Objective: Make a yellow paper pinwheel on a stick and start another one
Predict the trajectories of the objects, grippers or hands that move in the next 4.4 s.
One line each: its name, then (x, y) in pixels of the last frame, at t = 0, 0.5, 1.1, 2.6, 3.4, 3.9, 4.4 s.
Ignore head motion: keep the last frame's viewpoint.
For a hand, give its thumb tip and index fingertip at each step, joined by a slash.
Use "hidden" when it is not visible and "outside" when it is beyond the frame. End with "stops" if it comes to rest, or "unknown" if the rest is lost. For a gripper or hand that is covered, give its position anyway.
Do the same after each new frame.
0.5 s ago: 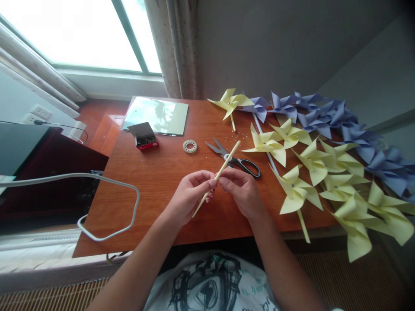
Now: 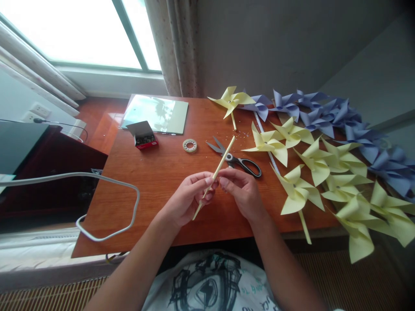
thin rolled yellow paper stick: (214, 178) (215, 175) (223, 174) (222, 178) (220, 177) (214, 174) (212, 173)
right hand: (219, 181)/(216, 176) (219, 182)/(216, 175) (220, 178)/(219, 176) (218, 183)/(216, 180) (229, 178)/(226, 175) (244, 172)/(242, 163) (238, 179)/(242, 173)

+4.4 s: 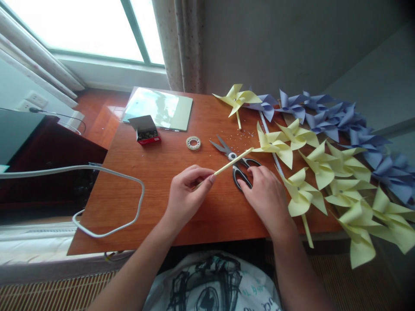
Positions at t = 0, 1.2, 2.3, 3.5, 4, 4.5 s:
thin rolled yellow paper stick: (217, 173) (208, 168) (207, 170) (223, 179) (225, 184) (223, 183)
black and white scissors: (236, 161) (247, 176) (239, 173) (244, 157) (237, 159) (229, 163)
left hand: (217, 178)/(217, 179) (209, 174)/(206, 174) (208, 174)/(206, 175) (226, 183)/(223, 184) stops
right hand: (242, 180)/(246, 174) (239, 194)/(249, 183) (238, 188)/(248, 180) (222, 179)/(235, 169) (224, 182)/(235, 171) (224, 183)/(234, 172)

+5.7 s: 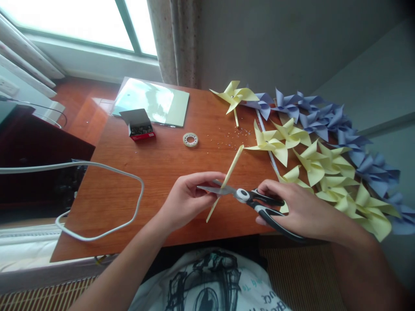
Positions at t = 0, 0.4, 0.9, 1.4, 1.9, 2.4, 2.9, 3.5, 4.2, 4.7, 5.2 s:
thin rolled yellow paper stick: (224, 184) (225, 184) (225, 184) (227, 186) (225, 186) (202, 202) (205, 201) (207, 207) (202, 206) (204, 209) (204, 210)
short rolled yellow paper tube: hidden hidden hidden hidden hidden (180, 260) hidden hidden hidden (173, 235) hidden
black and white scissors: (248, 198) (248, 197) (248, 197) (246, 199) (245, 198) (260, 194) (238, 167) (229, 155) stops
left hand: (221, 199)/(229, 179) (222, 200)/(230, 181) (221, 199)/(228, 181) (222, 199)/(229, 183) (223, 199)/(227, 183) (214, 188)/(205, 153) (214, 184)/(207, 160) (211, 186)/(207, 160) (207, 184)/(202, 161) (210, 189)/(205, 168) (210, 189)/(207, 170)
right hand: (256, 218)/(263, 206) (257, 214)/(261, 203) (258, 214)/(260, 201) (256, 218)/(263, 204) (253, 217)/(260, 201) (266, 213)/(278, 206) (242, 180)/(246, 178) (237, 169)/(239, 166) (247, 188)/(242, 184) (189, 243)/(182, 235) unknown

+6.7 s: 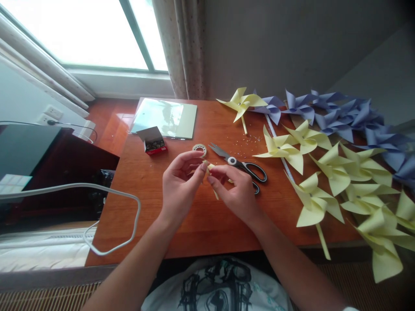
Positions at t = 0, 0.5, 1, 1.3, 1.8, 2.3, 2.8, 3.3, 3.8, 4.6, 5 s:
thin rolled yellow paper stick: (211, 181) (214, 187) (217, 191) (215, 190) (203, 178) (179, 173) (192, 176) (202, 181) (181, 176) (184, 177) (195, 180)
short rolled yellow paper tube: (219, 173) (215, 170) (217, 170) (217, 171) (211, 167) (216, 171) (221, 174) stops
small roll of tape: (200, 150) (200, 150) (200, 150) (200, 150) (200, 150) (197, 152) (210, 159) (214, 162) (211, 159) (215, 161) (219, 164)
left hand: (210, 166)/(204, 155) (211, 167)/(211, 165) (211, 173)/(212, 174) (212, 177)/(212, 175) (201, 173)/(200, 169) (177, 153)/(177, 152) (195, 160)/(195, 158) (208, 171)/(207, 171) (213, 177)/(221, 170) (215, 178)/(224, 173) (217, 177)/(217, 173)
right hand: (209, 178)/(208, 174) (211, 181)/(208, 179) (213, 185)/(209, 182) (214, 185)/(209, 184) (215, 175)/(213, 173) (197, 157)/(196, 154) (217, 161)/(214, 161) (224, 162)/(219, 165) (223, 161)/(216, 160) (227, 165)/(226, 169) (231, 163)/(232, 165)

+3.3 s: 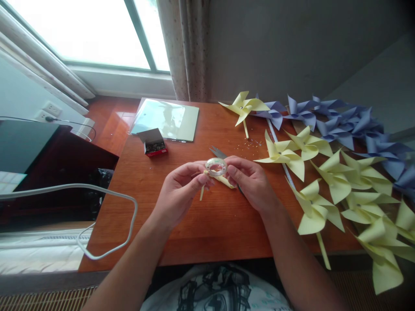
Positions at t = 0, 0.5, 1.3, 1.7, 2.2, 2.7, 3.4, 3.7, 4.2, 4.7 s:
thin rolled yellow paper stick: (203, 187) (181, 181) (184, 181) (196, 186) (201, 184) (200, 188) (197, 180) (198, 180) (203, 179) (219, 186)
small roll of tape: (216, 167) (212, 163) (217, 166) (220, 169) (216, 167) (215, 169) (215, 170) (215, 171) (220, 169) (226, 185)
left hand: (210, 177)/(208, 177) (214, 183)/(223, 176) (216, 183)/(226, 179) (218, 183)/(219, 179) (204, 168)/(204, 167) (212, 174)/(210, 170) (213, 175)/(209, 170) (214, 176)/(209, 169) (213, 179)/(216, 174) (219, 193)/(233, 194)
right hand: (226, 168)/(220, 170) (225, 167)/(218, 165) (229, 170)/(227, 174) (234, 168)/(234, 171) (225, 168)/(226, 170) (224, 169)/(225, 171) (222, 170)/(221, 173) (220, 171)/(218, 175) (227, 172)/(224, 175) (235, 184)/(231, 190)

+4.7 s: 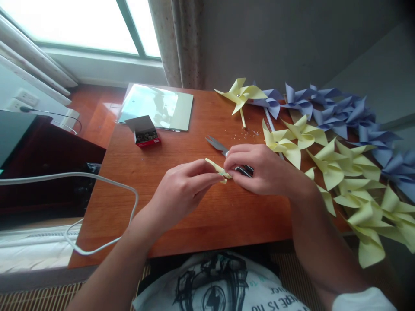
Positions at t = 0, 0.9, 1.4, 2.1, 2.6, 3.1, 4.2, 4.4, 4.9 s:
thin rolled yellow paper stick: (215, 175) (217, 179) (218, 179) (215, 176) (209, 170) (206, 166) (204, 169) (207, 167) (209, 167)
small roll of tape: (224, 173) (219, 186) (218, 185) (216, 180) (216, 178) (215, 173) stops
left hand: (216, 182)/(231, 183) (213, 182)/(213, 188) (212, 181)/(213, 186) (210, 175)/(210, 179) (210, 173)/(217, 171) (207, 170)/(214, 163) stops
right hand: (232, 173)/(229, 179) (228, 181)/(228, 191) (229, 181)/(229, 189) (229, 175)/(221, 182) (225, 173)/(212, 166) (212, 183)/(210, 161) (213, 183)/(211, 167) (215, 183)/(214, 166) (213, 186)/(214, 166)

